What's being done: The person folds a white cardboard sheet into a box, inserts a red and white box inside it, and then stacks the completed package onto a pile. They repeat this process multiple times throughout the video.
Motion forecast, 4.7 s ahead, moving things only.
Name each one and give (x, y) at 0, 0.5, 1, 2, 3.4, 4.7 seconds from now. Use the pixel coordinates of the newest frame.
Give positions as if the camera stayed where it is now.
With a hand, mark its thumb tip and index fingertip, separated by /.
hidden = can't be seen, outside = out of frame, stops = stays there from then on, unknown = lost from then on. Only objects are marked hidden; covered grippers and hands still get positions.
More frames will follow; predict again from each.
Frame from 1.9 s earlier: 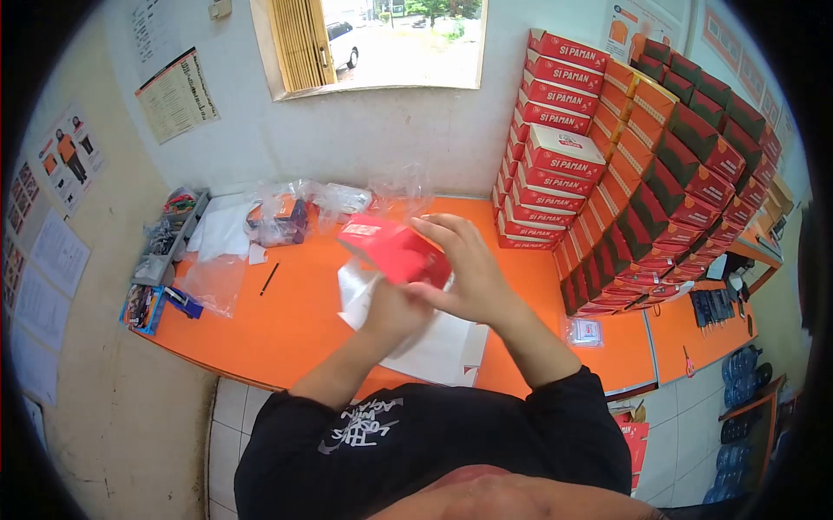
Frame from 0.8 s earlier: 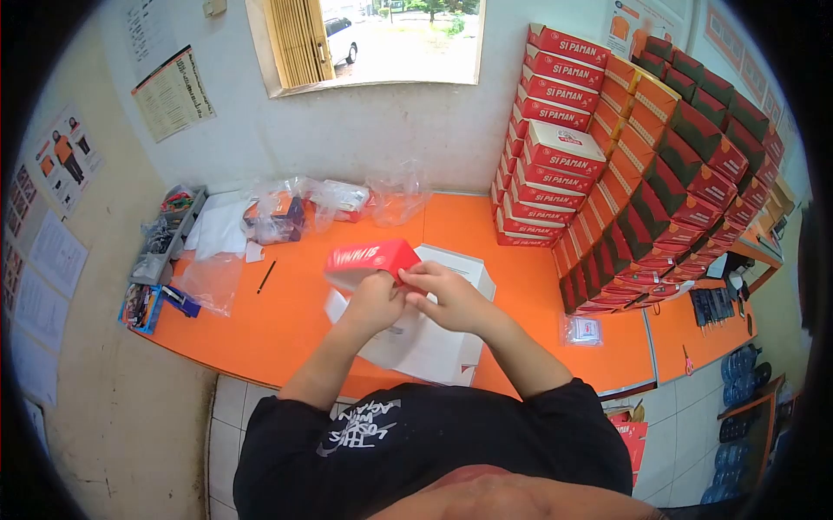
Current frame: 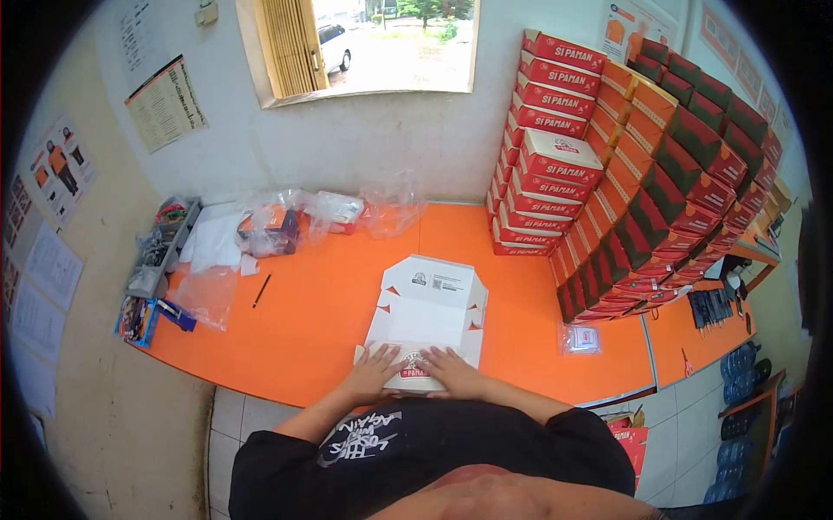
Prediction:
red and white cardboard box: (410, 367) (413, 366) (424, 357) (418, 343) (387, 290) (566, 131)
left hand: (396, 392)/(405, 357) (397, 388)/(405, 357) (398, 362)/(387, 329) (411, 362)/(399, 289) (392, 328)/(392, 294) (475, 366)/(452, 337)
right hand: (431, 388)/(419, 358) (441, 384)/(424, 364) (455, 345)/(460, 335) (433, 351)/(411, 313) (425, 320)/(418, 270) (546, 148)/(559, 112)

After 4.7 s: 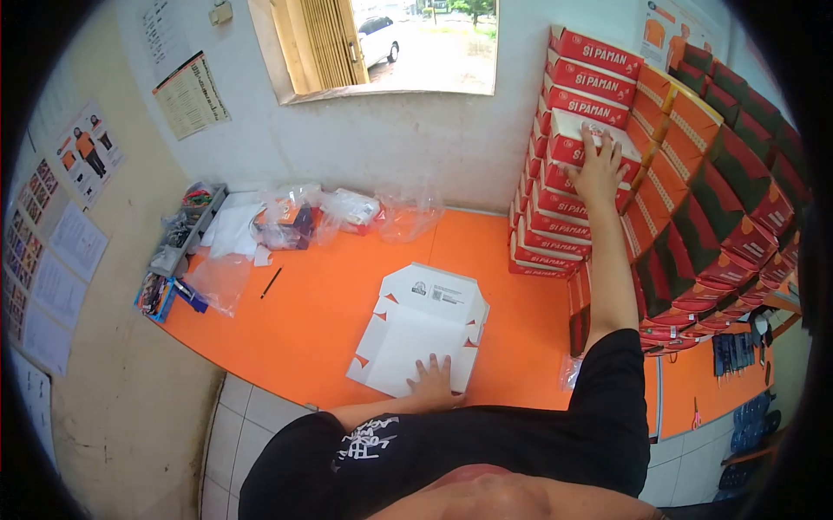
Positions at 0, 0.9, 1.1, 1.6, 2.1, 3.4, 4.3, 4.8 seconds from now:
red and white cardboard box: (419, 330) (400, 303) (353, 298) (321, 318) (320, 319) (385, 308) (319, 354) (342, 322)
left hand: (463, 391)/(445, 357) (393, 310)/(411, 310) (361, 297)/(382, 284) (379, 331)/(382, 308) (393, 341)/(393, 317) (367, 379)/(395, 336) (341, 329)/(345, 307) (377, 335)/(378, 306)
right hand: (567, 163)/(584, 123) (414, 377)/(419, 361) (382, 346)/(389, 334) (379, 346)/(380, 337) (358, 344)/(362, 327) (447, 275)/(448, 244) (358, 349)/(357, 337) (381, 340)/(376, 322)

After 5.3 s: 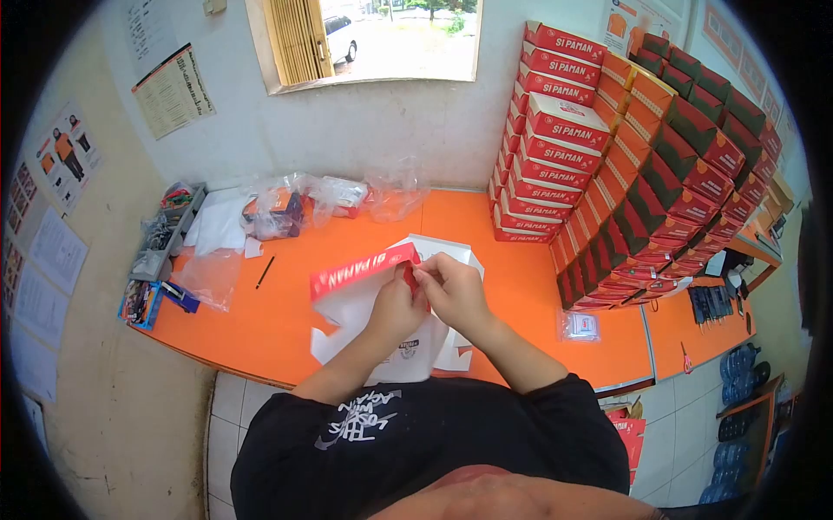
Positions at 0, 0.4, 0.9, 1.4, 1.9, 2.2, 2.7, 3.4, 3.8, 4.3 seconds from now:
red and white cardboard box: (366, 299) (380, 271) (403, 347) (406, 344) (404, 331) (402, 336) (415, 327) (406, 289) (411, 299) (385, 248)
left hand: (423, 282)/(417, 270) (408, 294)/(406, 288) (388, 376)/(404, 363) (395, 374)/(401, 338) (384, 350)/(397, 334) (377, 353)/(371, 323) (421, 349)/(403, 303) (407, 337)/(395, 268) (399, 341)/(389, 263) (359, 306)/(383, 250)
right hand: (418, 275)/(420, 270) (420, 300)/(415, 289) (428, 350)/(422, 329) (430, 374)/(416, 344) (427, 349)/(412, 332) (428, 344)/(428, 321) (419, 315)/(413, 297) (452, 298)/(425, 292) (426, 335)/(403, 294) (413, 336)/(406, 265)

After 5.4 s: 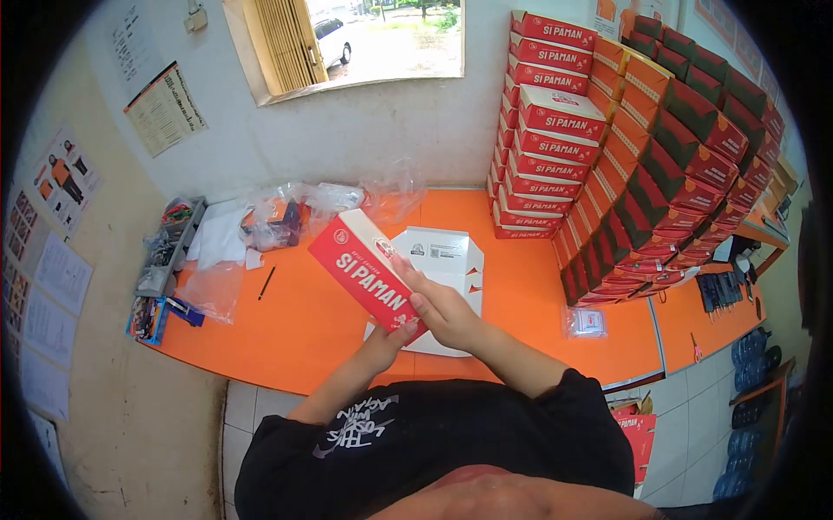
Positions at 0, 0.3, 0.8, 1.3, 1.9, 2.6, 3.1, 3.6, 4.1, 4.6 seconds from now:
red and white cardboard box: (371, 274) (403, 291) (403, 299) (571, 88) (555, 90) stops
red and white cardboard box: (441, 272) (441, 272) (441, 272) (441, 272) (450, 284) (487, 345) (465, 317) (456, 296) (340, 319) (277, 276)
left hand: (414, 318)/(414, 294) (437, 357)/(430, 309) (398, 319)/(389, 287) (466, 333)/(446, 307) (448, 329)/(445, 328) (451, 337)/(448, 345) (455, 334)/(451, 335) (437, 310)/(443, 313) (400, 278)/(400, 261) (387, 278)/(385, 257)
right hand: (410, 298)/(403, 256) (414, 313)/(415, 238) (418, 301)/(414, 260) (548, 103)/(555, 70) (491, 250)/(490, 235) (450, 369)/(454, 357) (496, 346)/(500, 344) (442, 356)/(445, 354) (423, 282)/(424, 263) (395, 291)/(398, 277)

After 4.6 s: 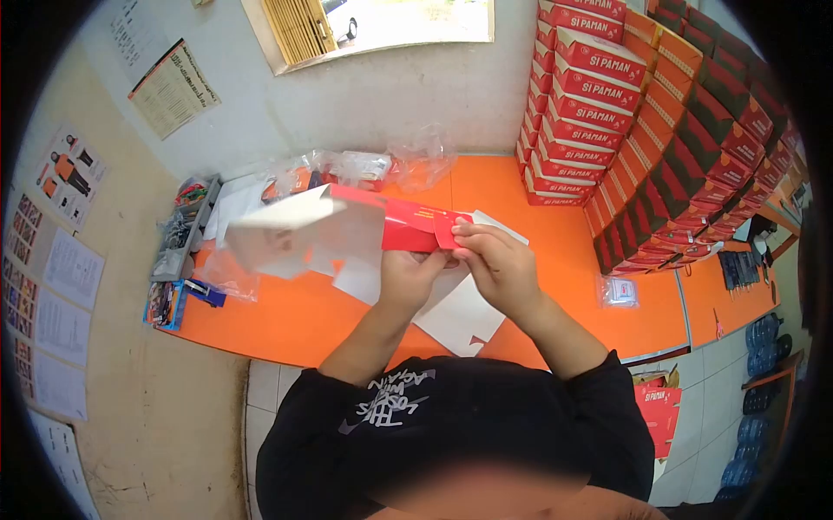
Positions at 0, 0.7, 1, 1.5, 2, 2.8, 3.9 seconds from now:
red and white cardboard box: (351, 230) (354, 256) (375, 297) (462, 254) (445, 208) (460, 239) (465, 289)
left hand: (448, 239)/(444, 217) (469, 247)/(464, 227) (451, 249)/(446, 232) (449, 302)/(475, 253) (422, 220)/(437, 188) (483, 252)/(486, 227) (428, 321)/(433, 319)
right hand: (458, 253)/(462, 237) (427, 252)/(431, 227) (439, 255)/(444, 243) (512, 185)/(499, 164) (485, 282)/(483, 257) (473, 236)/(469, 215) (461, 267)/(462, 260)

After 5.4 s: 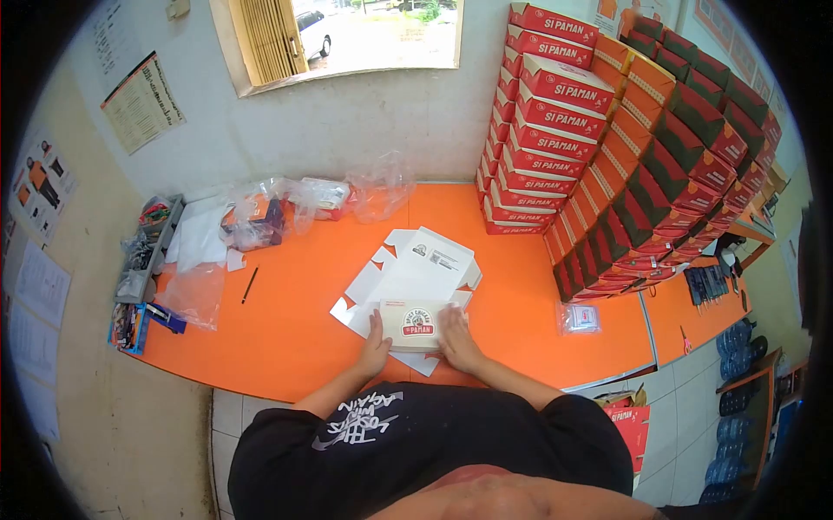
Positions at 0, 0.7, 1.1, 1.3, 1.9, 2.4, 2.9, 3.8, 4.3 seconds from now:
red and white cardboard box: (413, 325) (412, 314) (394, 316) (393, 325) (365, 291) (377, 260) (370, 266) (567, 56) (568, 52)
flat white cardboard box blank: (409, 279) (409, 279) (409, 279) (409, 279) (409, 279) (409, 279) (409, 279) (409, 279) (421, 213)
left hand: (390, 335)/(383, 311) (416, 351)/(386, 277) (410, 354)/(386, 276) (393, 362)/(381, 281) (363, 345)/(356, 267) (352, 305)/(394, 268) (397, 328)/(400, 280) (445, 334)/(437, 311) (422, 325)/(413, 323)
right hand: (437, 340)/(435, 315) (451, 316)/(422, 303) (428, 357)/(399, 322) (422, 334)/(395, 319) (413, 342)/(384, 287) (416, 305)/(415, 272) (420, 298)/(412, 248) (581, 76)/(575, 37) (540, 95)/(546, 59)

